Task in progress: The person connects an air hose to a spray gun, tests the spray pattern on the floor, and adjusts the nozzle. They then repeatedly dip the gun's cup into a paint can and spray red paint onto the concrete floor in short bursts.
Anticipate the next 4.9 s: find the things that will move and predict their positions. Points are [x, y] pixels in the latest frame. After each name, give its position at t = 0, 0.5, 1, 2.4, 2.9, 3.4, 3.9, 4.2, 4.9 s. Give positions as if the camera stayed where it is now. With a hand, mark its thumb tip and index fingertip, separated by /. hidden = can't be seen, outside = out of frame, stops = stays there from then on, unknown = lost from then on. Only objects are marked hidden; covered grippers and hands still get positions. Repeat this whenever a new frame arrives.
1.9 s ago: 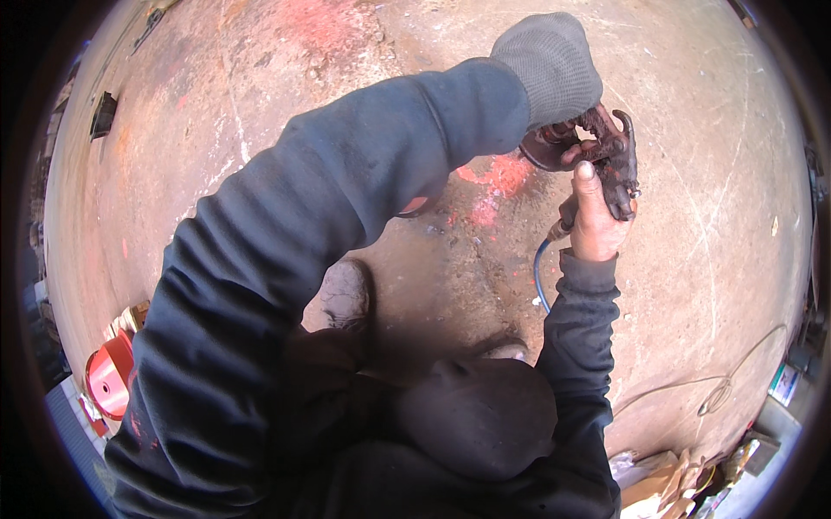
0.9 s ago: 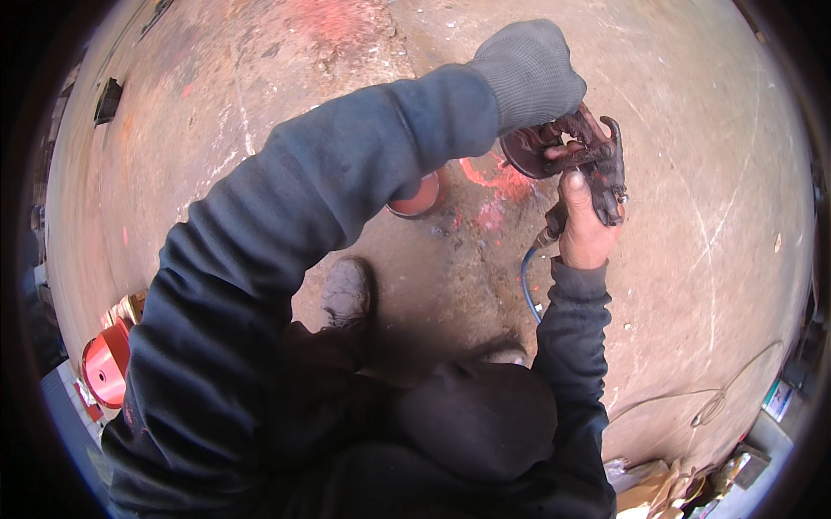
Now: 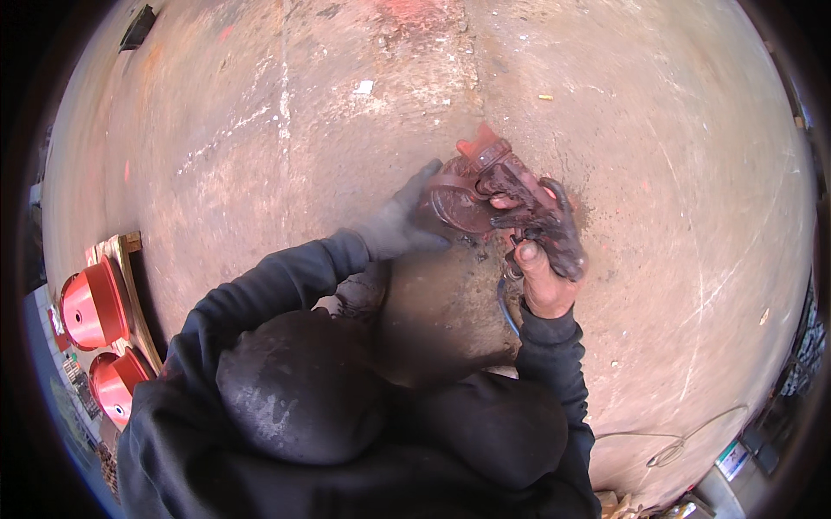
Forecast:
paint-stained spray gun with blue air hose: [517, 201] [509, 203] [524, 183] [488, 201] stops
round metal paint cup: [441, 210] [462, 205] [477, 185] [463, 199] stops
left hand: [443, 243]/[434, 165] [471, 230]/[463, 155] [482, 217]/[471, 144] [433, 227]/[437, 165] [428, 221]/[440, 166] [436, 214]/[445, 169] [429, 213]/[441, 168] [421, 212]/[442, 166] [427, 207]/[440, 170]
right hand: [523, 248]/[530, 181] [499, 236]/[515, 191] [523, 213]/[530, 181] [472, 234]/[497, 212] [472, 240]/[494, 210] [474, 236]/[496, 222] [473, 238]/[496, 221] [475, 240]/[494, 225] [472, 241]/[492, 216]

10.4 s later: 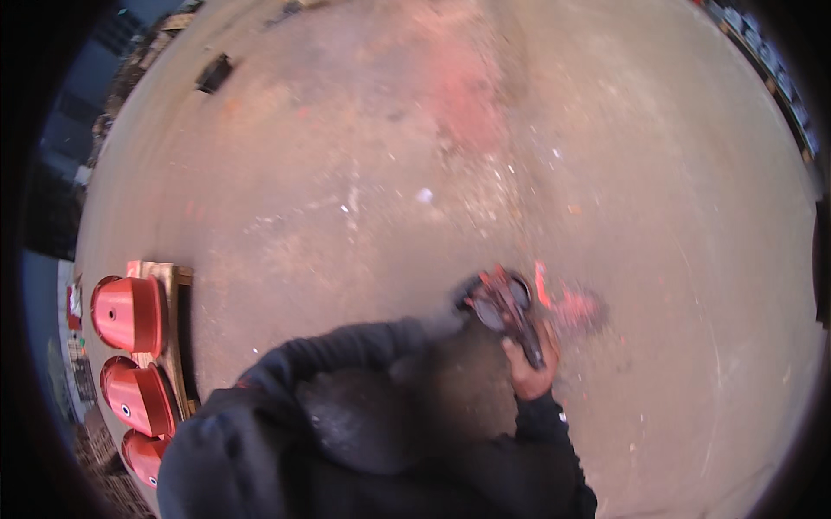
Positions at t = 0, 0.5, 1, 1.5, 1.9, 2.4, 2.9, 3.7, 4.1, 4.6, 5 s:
paint-stained spray gun with blue air hose: [513, 309] [568, 311] [664, 314] [661, 308] [666, 314] [649, 319] [657, 331] [674, 332] [672, 330] [668, 329] [665, 328]
left hand: [475, 311]/[485, 281] [466, 312]/[482, 274] [456, 298]/[464, 265] [481, 225]/[491, 207] [500, 249]/[515, 233] [649, 266]/[631, 263] [652, 276]/[647, 265] [652, 282]/[659, 266] [650, 286]/[656, 262] [651, 278]/[654, 267] [649, 273]/[652, 264]
right hand: [503, 344]/[521, 321] [575, 356]/[596, 312] [673, 348]/[666, 315] [674, 330]/[659, 309] [684, 333]/[665, 311] [646, 346]/[654, 325] [624, 344]/[661, 316] [650, 336]/[668, 321] [647, 334]/[669, 316] [645, 335]/[667, 317] [641, 332]/[653, 324]

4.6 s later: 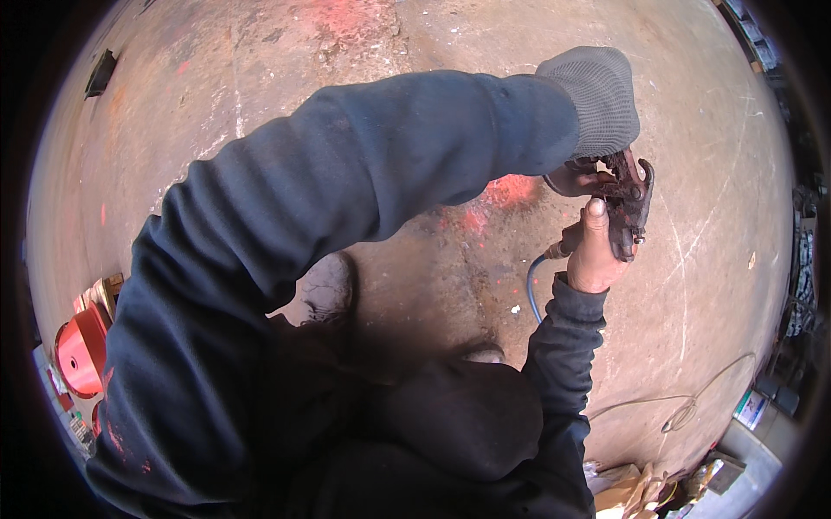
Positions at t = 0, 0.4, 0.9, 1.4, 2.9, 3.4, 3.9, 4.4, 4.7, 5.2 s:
paint-stained spray gun with blue air hose: [621, 189] [616, 189] [611, 190] [608, 190] [533, 159] [447, 169] [453, 164] [452, 167] [449, 161] [401, 119]
round metal paint cup: [409, 182] [409, 182] [409, 182] [409, 182] [409, 182] [405, 182] [413, 177] [413, 177] [414, 171] [371, 133]
left hand: [587, 131]/[588, 121] [583, 125]/[585, 117] [569, 144]/[577, 124] [567, 144]/[576, 124] [392, 227]/[378, 150] [422, 221]/[409, 140] [432, 216]/[413, 135] [427, 215]/[420, 145] [426, 211]/[415, 139] [393, 173]/[374, 110]
right hand: [594, 196]/[616, 177] [588, 194]/[600, 186] [578, 197]/[595, 183] [578, 195]/[606, 172] [554, 216]/[563, 148] [446, 201]/[451, 175] [448, 195]/[457, 167] [442, 202]/[454, 176] [441, 195]/[455, 176] [391, 151]/[405, 131]

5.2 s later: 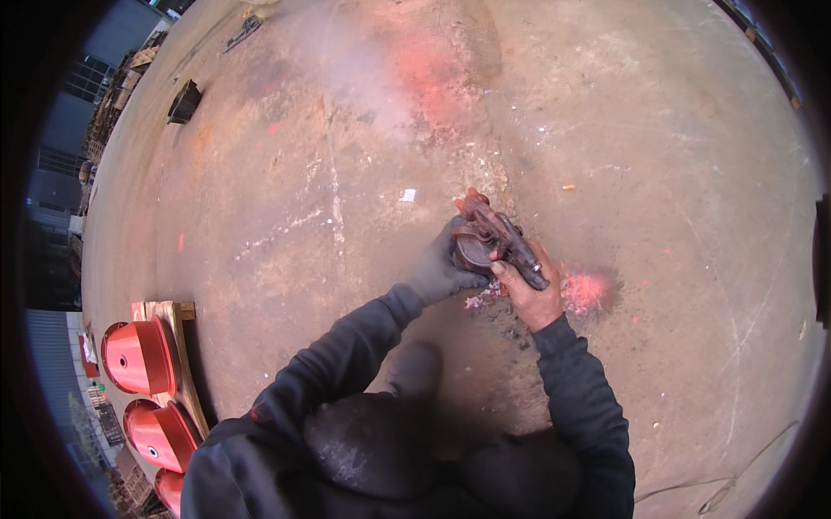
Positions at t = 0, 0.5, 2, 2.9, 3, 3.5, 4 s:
paint-stained spray gun with blue air hose: [500, 237] [474, 251] [474, 250] [470, 253] [469, 253] [472, 260] [528, 267]
left hand: [487, 281]/[471, 217] [474, 281]/[463, 240] [408, 254]/[406, 219] [428, 214]/[438, 222] [430, 212]/[440, 218] [435, 211]/[440, 213] [512, 189]/[498, 164]
right hand: [490, 269]/[503, 247] [471, 278]/[487, 255] [468, 278]/[488, 248] [465, 283]/[480, 247] [465, 283]/[477, 247] [458, 292]/[478, 251] [514, 309]/[551, 247]

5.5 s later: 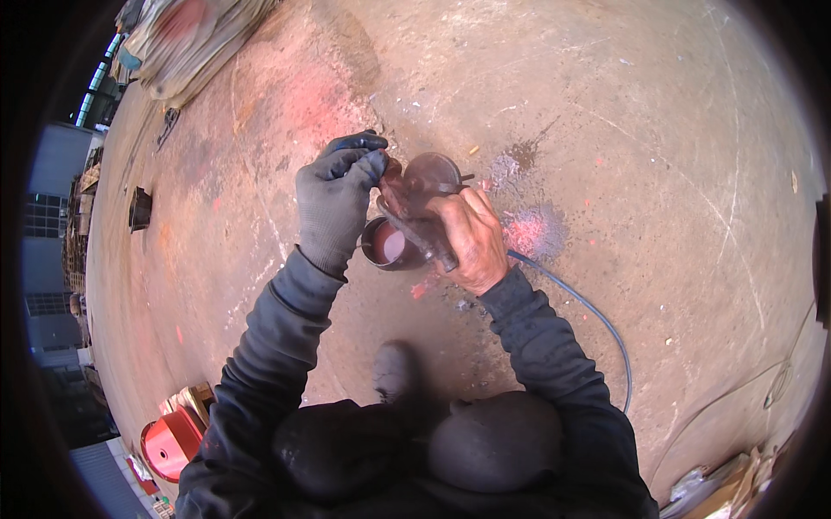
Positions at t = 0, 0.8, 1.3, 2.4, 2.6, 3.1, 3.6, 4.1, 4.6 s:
paint-stained spray gun with blue air hose: [418, 208] [411, 209] [402, 208] [385, 240] [384, 244] [386, 247] [390, 244] [390, 247] [379, 249]
left hand: [376, 157]/[382, 157] [366, 154]/[374, 161] [309, 239]/[310, 197] [407, 274]/[372, 230] [405, 273]/[373, 232] [408, 276]/[374, 233] [413, 275]/[375, 233] [410, 274]/[381, 234] [320, 240]/[327, 227]
right hand: [431, 234]/[432, 206] [427, 242]/[423, 201] [407, 242]/[405, 201] [386, 268]/[389, 230] [392, 271]/[394, 235] [392, 274]/[399, 245] [398, 273]/[402, 245] [397, 275]/[401, 248] [388, 278]/[392, 242]

